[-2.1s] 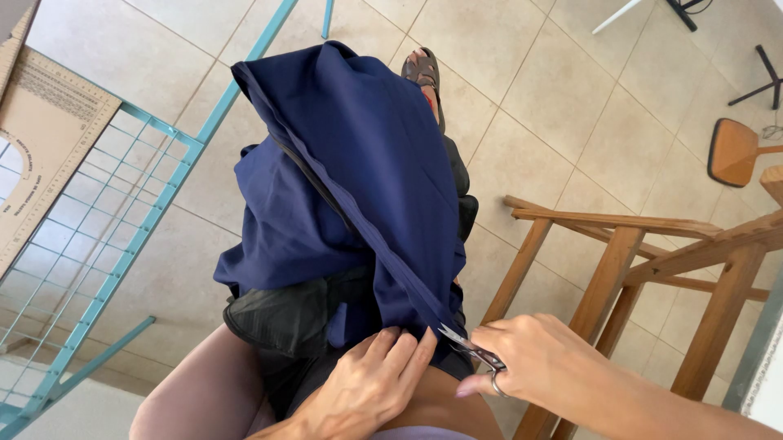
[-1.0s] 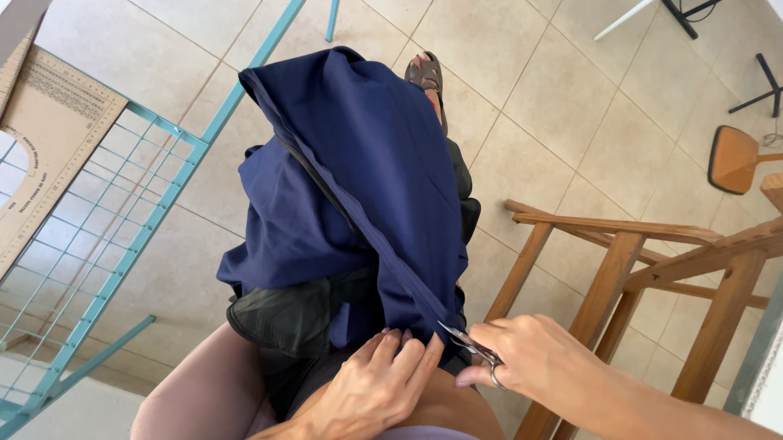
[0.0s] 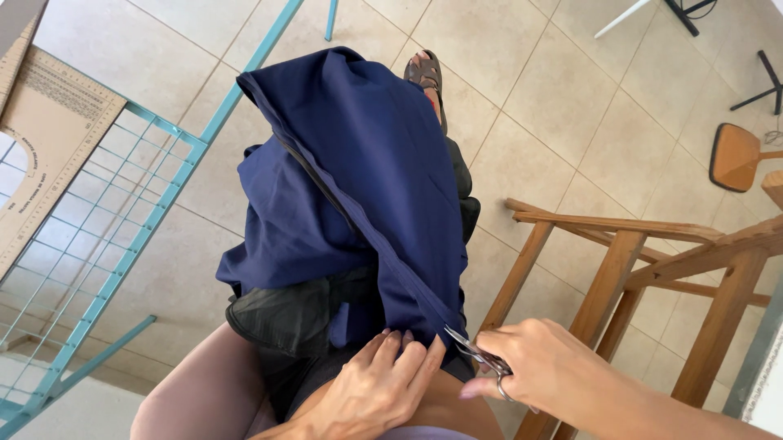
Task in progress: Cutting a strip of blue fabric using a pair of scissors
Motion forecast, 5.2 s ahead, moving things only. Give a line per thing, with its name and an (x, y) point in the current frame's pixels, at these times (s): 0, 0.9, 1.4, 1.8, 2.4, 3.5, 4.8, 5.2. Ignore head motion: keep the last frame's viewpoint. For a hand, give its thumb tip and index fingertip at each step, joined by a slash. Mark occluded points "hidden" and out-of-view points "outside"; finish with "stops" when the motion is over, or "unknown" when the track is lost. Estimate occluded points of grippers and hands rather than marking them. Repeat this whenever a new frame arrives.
small metal scissors: (475, 351) (470, 341) (468, 338) (495, 303) (466, 290) (467, 346) (459, 330) (459, 331)
left hand: (423, 357)/(442, 333) (423, 356)/(443, 335) (428, 359)/(446, 337) (414, 358)/(440, 336) (437, 326)/(422, 314) (450, 329)/(430, 338) (444, 336)/(427, 340) (446, 336)/(429, 341)
right hand: (461, 397)/(500, 364) (453, 388)/(497, 358) (450, 384)/(491, 357) (462, 344)/(477, 311) (436, 303)/(448, 305) (454, 379)/(481, 348) (447, 355)/(476, 331) (444, 355)/(477, 334)

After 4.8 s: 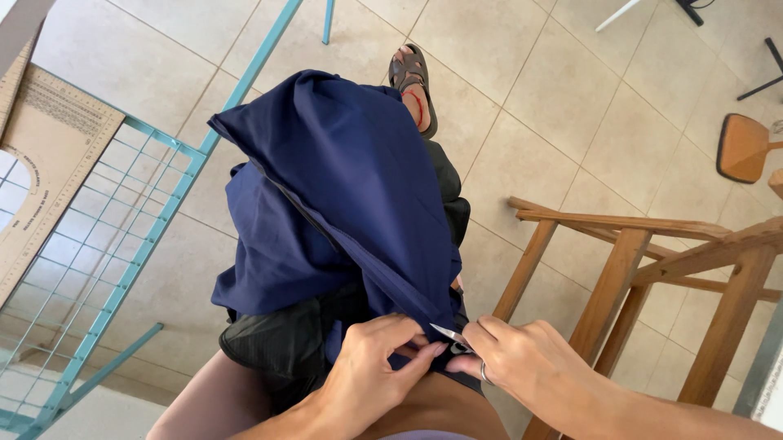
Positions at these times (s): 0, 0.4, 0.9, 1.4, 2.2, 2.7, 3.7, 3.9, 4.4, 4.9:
navy blue fabric: (345, 209) (347, 207) (353, 210) (355, 210) (355, 211) (356, 212) (364, 205) stops
small metal scissors: (459, 340) (459, 340) (462, 341) (466, 345) (467, 344) (469, 344) (473, 308) (473, 307) (472, 340) (465, 331)
left hand: (443, 348)/(426, 353) (445, 348)/(428, 353) (446, 347)/(426, 359) (447, 350)/(428, 357) (444, 344)/(428, 358) (435, 342)/(425, 359) (443, 316)/(449, 313) (444, 318)/(440, 321) (441, 323)/(437, 326) (441, 329)/(446, 322)
right hand: (448, 365)/(476, 341) (445, 366)/(477, 344) (448, 366)/(482, 346) (450, 372)/(481, 348) (452, 370)/(486, 350) (455, 372)/(489, 352) (445, 313)/(460, 311) (450, 306)/(469, 302) (460, 375)/(491, 349) (451, 364)/(479, 336)

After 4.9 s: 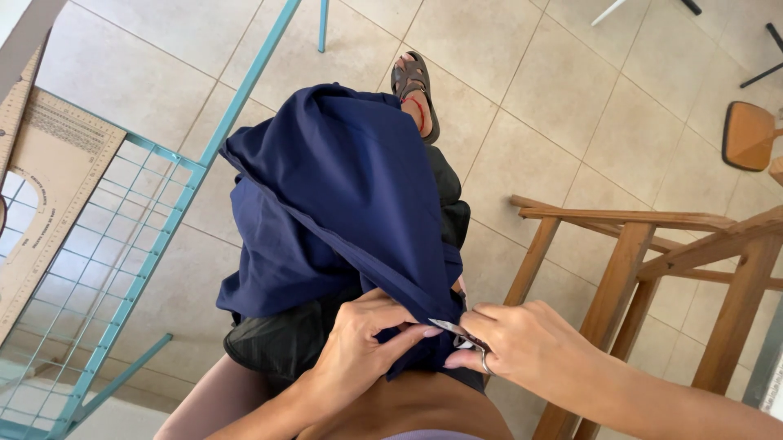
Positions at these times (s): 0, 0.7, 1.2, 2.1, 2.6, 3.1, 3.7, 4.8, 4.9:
left hand: (433, 331)/(439, 325) (434, 333)/(439, 328) (431, 330)/(434, 328) (431, 335)/(437, 333) (430, 337)/(440, 335) (419, 326)/(428, 338) (417, 328)/(429, 334) (425, 338)/(418, 343) (427, 339)/(416, 348)
right hand: (448, 366)/(476, 337) (445, 368)/(470, 336) (453, 378)/(481, 348) (449, 375)/(476, 343) (443, 383)/(473, 348) (449, 387)/(483, 347) (449, 383)/(488, 346) stops

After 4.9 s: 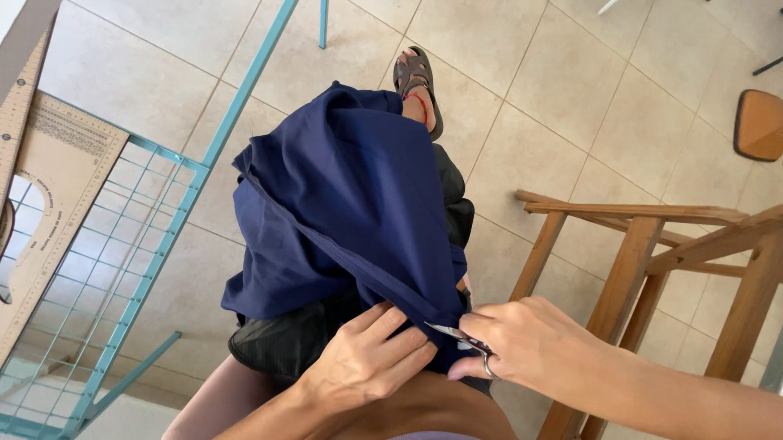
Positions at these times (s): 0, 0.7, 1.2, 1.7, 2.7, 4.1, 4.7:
small metal scissors: (462, 337) (490, 292) (452, 288) (463, 312) (468, 352) (461, 347) (461, 345)
left hand: (429, 343)/(418, 351) (416, 343)/(418, 346) (418, 352)/(416, 346) (420, 324)/(420, 320) (439, 346)/(432, 358) (438, 351)/(444, 344) (438, 349)/(440, 341)
right hand: (451, 380)/(490, 345) (459, 336)/(471, 300) (422, 302)/(434, 297) (437, 319)/(437, 314) (463, 404)/(496, 356) (451, 388)/(482, 353) (451, 383)/(487, 353)

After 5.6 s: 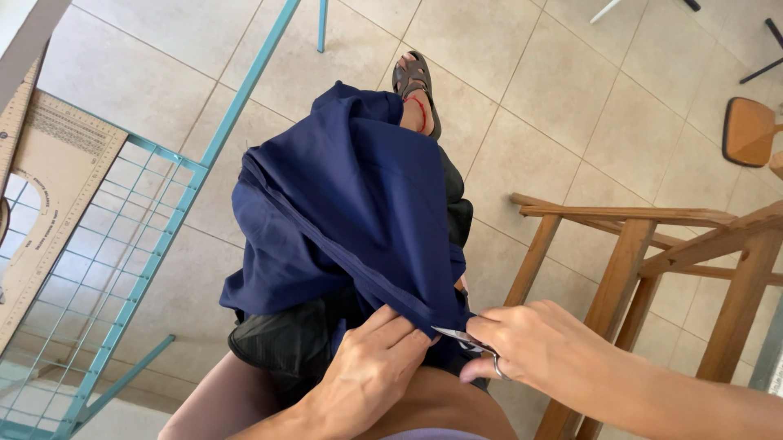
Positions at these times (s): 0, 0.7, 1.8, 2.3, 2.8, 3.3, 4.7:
navy blue fabric: (351, 216) (351, 218) (334, 187) (320, 185) (329, 191) (328, 194) (322, 199)
small metal scissors: (466, 339) (475, 296) (402, 251) (415, 249) (442, 244) (418, 320) (425, 307)
left hand: (428, 336)/(418, 355) (432, 345)/(411, 326) (310, 109)/(268, 147) (379, 274)/(369, 284) (378, 279)/(379, 283) (388, 291)/(383, 298) (394, 306)/(388, 297)
right hand: (463, 381)/(491, 347) (442, 337)/(452, 296) (369, 263)/(380, 253) (383, 265)/(394, 251) (406, 255)/(416, 245) (397, 359)/(416, 318) (407, 326)/(445, 314)

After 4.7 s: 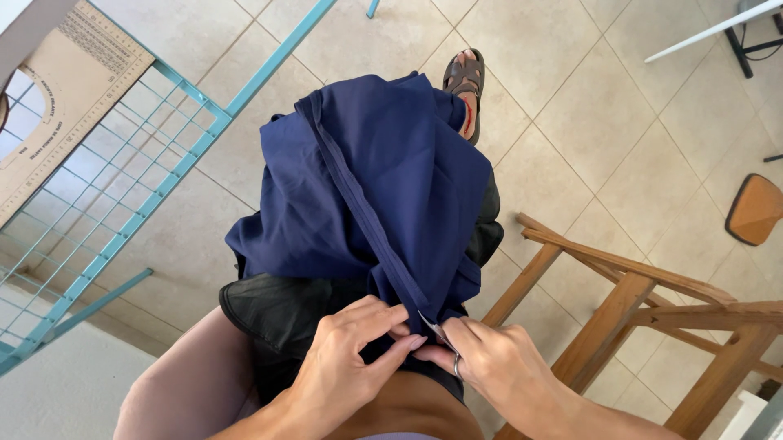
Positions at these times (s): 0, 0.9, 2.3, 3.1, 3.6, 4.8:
small metal scissors: (442, 335) (445, 331) (504, 301) (446, 349) (446, 339) (453, 333)
left hand: (422, 338)/(416, 326) (421, 338)/(421, 310) (426, 319)/(421, 324) (423, 330)/(418, 331) (425, 336)/(427, 329) (434, 341)/(434, 320)
right hand: (417, 349)/(462, 349) (422, 352)/(463, 341) (449, 339)/(468, 293) (433, 387)/(451, 349) (436, 366)/(450, 335) (446, 352)/(459, 332)

